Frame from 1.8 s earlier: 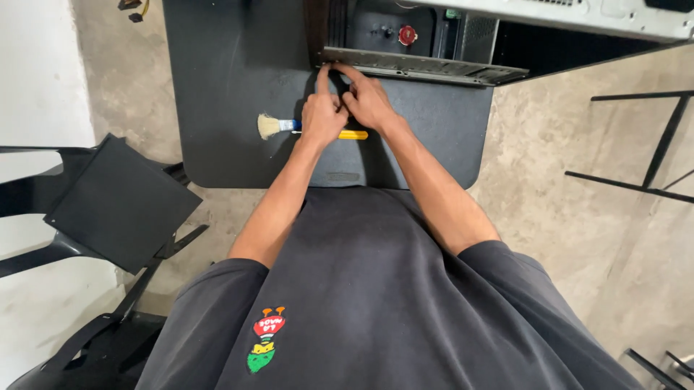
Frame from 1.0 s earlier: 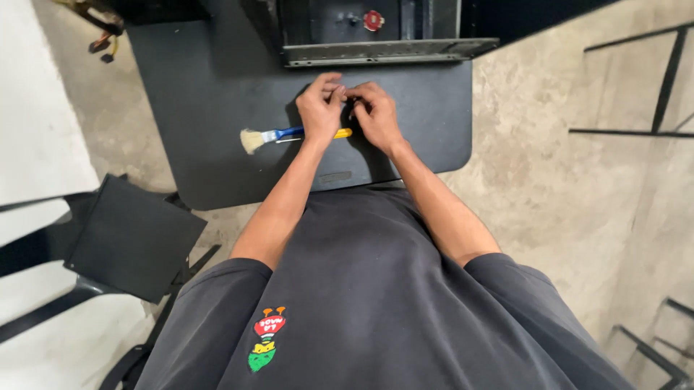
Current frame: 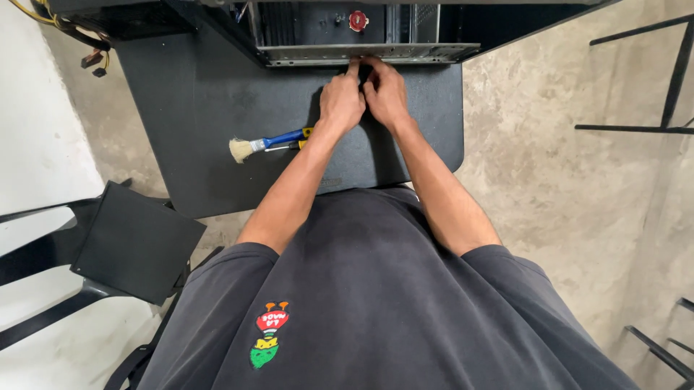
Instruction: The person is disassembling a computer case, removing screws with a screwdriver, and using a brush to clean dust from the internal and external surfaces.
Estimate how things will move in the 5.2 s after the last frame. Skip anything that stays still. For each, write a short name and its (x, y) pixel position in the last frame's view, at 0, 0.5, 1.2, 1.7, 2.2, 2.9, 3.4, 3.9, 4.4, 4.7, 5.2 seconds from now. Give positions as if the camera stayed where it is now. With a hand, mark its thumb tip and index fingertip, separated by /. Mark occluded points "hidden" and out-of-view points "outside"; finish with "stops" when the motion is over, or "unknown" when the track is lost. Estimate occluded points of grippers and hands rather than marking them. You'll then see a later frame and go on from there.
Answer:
small silver screw: hidden hidden hidden hidden (460, 136) (479, 125) hidden hidden hidden outside outside
left hand: (357, 91)/(355, 54) (360, 94)/(364, 59) (387, 72)/(394, 62) (362, 87)/(367, 79) (403, 129)/(398, 123) (488, 138)/(505, 90) (493, 122)/(508, 83) (371, 188)/(369, 188) (345, 271)/(351, 265) (357, 262)/(354, 256) (361, 261)/(356, 254)
right hand: (371, 84)/(360, 60) (373, 78)/(363, 65) (401, 109)/(401, 106) (436, 137)/(438, 135) (470, 129)/(470, 122) (495, 131)/(492, 123) (497, 110)/(494, 109) outside outside outside outside

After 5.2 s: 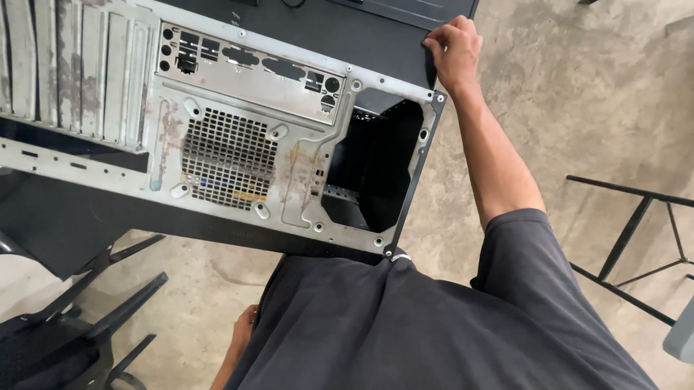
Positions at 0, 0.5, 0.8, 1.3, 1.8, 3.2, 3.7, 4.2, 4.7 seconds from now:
open metal computer case: (222, 130) (222, 130) (225, 122) (332, 218) (342, 238) (35, 362) (224, 253) (320, 198) (320, 198)
yellow-handled screwdriver: (244, 202) (244, 202) (244, 202) (244, 202) (248, 212) (126, 208) (153, 209) (159, 223) (258, 290)
blue-handled paintbrush: (203, 175) (203, 175) (203, 175) (203, 175) (209, 181) (115, 167) (148, 158) (158, 155) (158, 155)
small silver screw: (437, 52) (437, 60) (437, 66) hidden hidden hidden hidden hidden hidden
left hand: (265, 317)/(266, 306) (262, 301)/(264, 298) (260, 259)/(258, 255) (261, 212)/(252, 190) (249, 204)/(248, 199) (137, 195)/(141, 194) (164, 204)/(172, 200) (163, 214)/(182, 210) (264, 272)/(273, 261)
right hand: (425, 38)/(428, 39) (427, 47)/(441, 36) (391, 117)/(374, 108) (423, 204)/(393, 194) (388, 261)/(391, 244) (178, 350)/(124, 269) unknown

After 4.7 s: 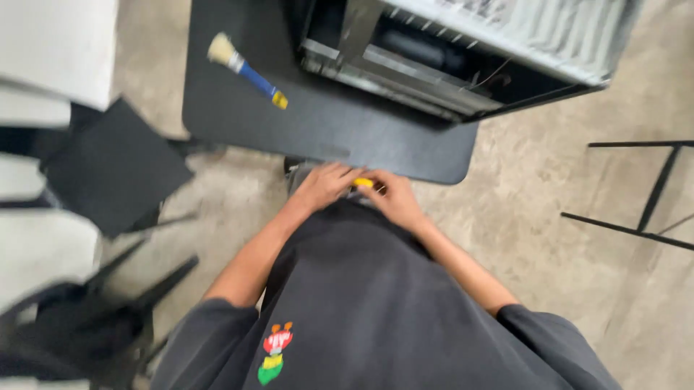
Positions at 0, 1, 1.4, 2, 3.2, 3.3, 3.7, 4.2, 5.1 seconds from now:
yellow-handled screwdriver: (360, 182) (310, 52) (309, 48) (307, 39) hidden hidden hidden hidden hidden
left hand: (353, 179)/(363, 167) (302, 73)/(317, 37) (306, 59)/(316, 32) (304, 48)/(314, 29) (288, 28)/(291, 42) (291, 24)/(296, 37) (302, 21)/(295, 18) (301, 21)/(288, 27) (294, 15)/(285, 18)
right hand: (359, 187)/(359, 174) (323, 50)/(317, 46) (322, 52)/(314, 39) (328, 49)/(321, 42) (313, 30)/(317, 36) (316, 28)/(320, 34) (318, 31)/(320, 36) (314, 27)/(317, 31) (310, 15)/(312, 19)

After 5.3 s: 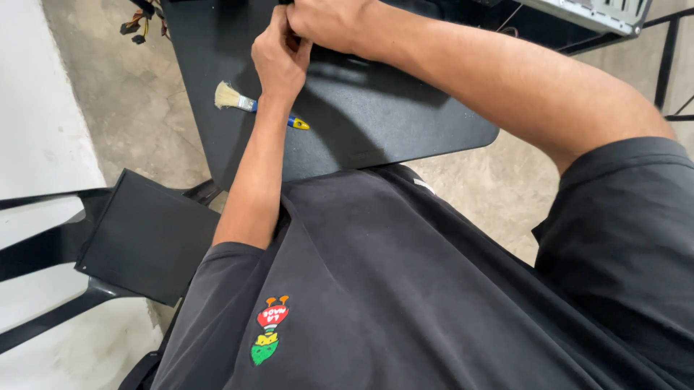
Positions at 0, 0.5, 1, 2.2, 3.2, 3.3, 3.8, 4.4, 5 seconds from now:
left hand: (305, 31)/(297, 28) (310, 33)/(299, 41) (311, 27)/(293, 30) (312, 41)/(308, 46) (306, 55)/(298, 56) (308, 55)/(303, 56) (304, 48)/(302, 46) (307, 35)/(306, 47) (303, 47)/(307, 59)
right hand: (313, 22)/(316, 24) (317, 22)/(320, 24) (316, 18)/(318, 20) (315, 23)/(319, 25) (296, 34)/(294, 38) (297, 32)/(295, 41) (299, 31)/(301, 38) (291, 30)/(296, 36) (296, 19)/(300, 24)

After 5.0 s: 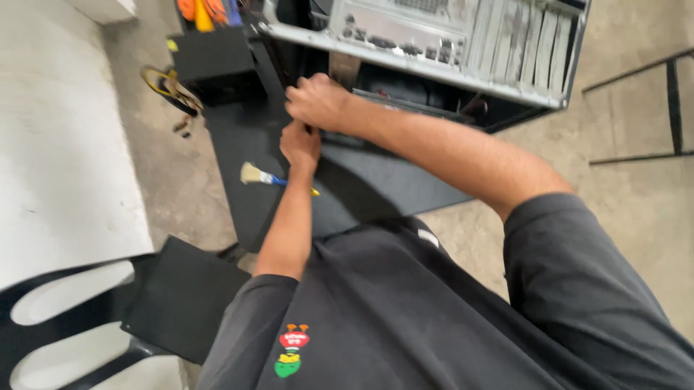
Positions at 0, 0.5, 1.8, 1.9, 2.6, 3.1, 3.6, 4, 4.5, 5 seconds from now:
open metal computer case: (418, 60) (418, 60) (418, 60) (418, 60) (401, 36) (407, 74) (421, 45) (399, 51) (405, 45) (408, 47)
yellow-handled screwdriver: hidden hidden (473, 104) (533, 81) (567, 65) (585, 43) (573, 93) outside (455, 3) (446, 20)
left hand: (309, 125)/(313, 134) (315, 130)/(318, 138) (313, 120)/(308, 125) (313, 120)/(309, 125) (398, 72)/(394, 71) (462, 57)/(454, 65) (552, 63)/(543, 56) (503, 91)/(482, 38) (513, 81)/(485, 40) (512, 84)/(488, 39)
right hand: (299, 108)/(302, 111) (305, 115)/(302, 119) (520, 58)/(497, 66) (595, 16)/(562, 29) (538, 34)/(560, 48) (547, 16)/outside (537, 71)/(535, 63) outside (444, 3)/(452, 3) (439, 20)/(450, 17)

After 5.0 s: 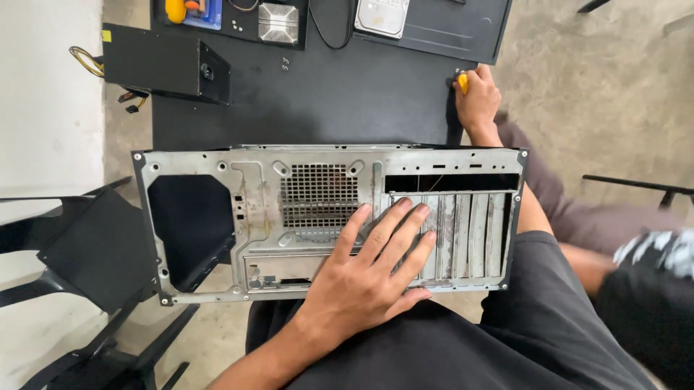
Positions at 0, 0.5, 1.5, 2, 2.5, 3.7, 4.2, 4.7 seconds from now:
open metal computer case: (331, 224) (317, 245) outside stops
yellow-handled screwdriver: (463, 85) (431, 135) (343, 273) (336, 257) (337, 256) (336, 244) stops
left hand: (435, 288)/(430, 234) (412, 276)/(408, 259) (336, 264)/(325, 264) (338, 227)/(338, 205) (338, 219)/(340, 199) (342, 206)/(339, 213) (341, 205)/(337, 209) (324, 213)/(321, 220)
right hand: (456, 81)/(467, 83) (485, 132)/(487, 136) (349, 273)/(359, 268) (341, 259)/(352, 254) (339, 256)/(349, 251) (331, 246)/(345, 246) (333, 241)/(342, 240) (330, 247)/(335, 243)

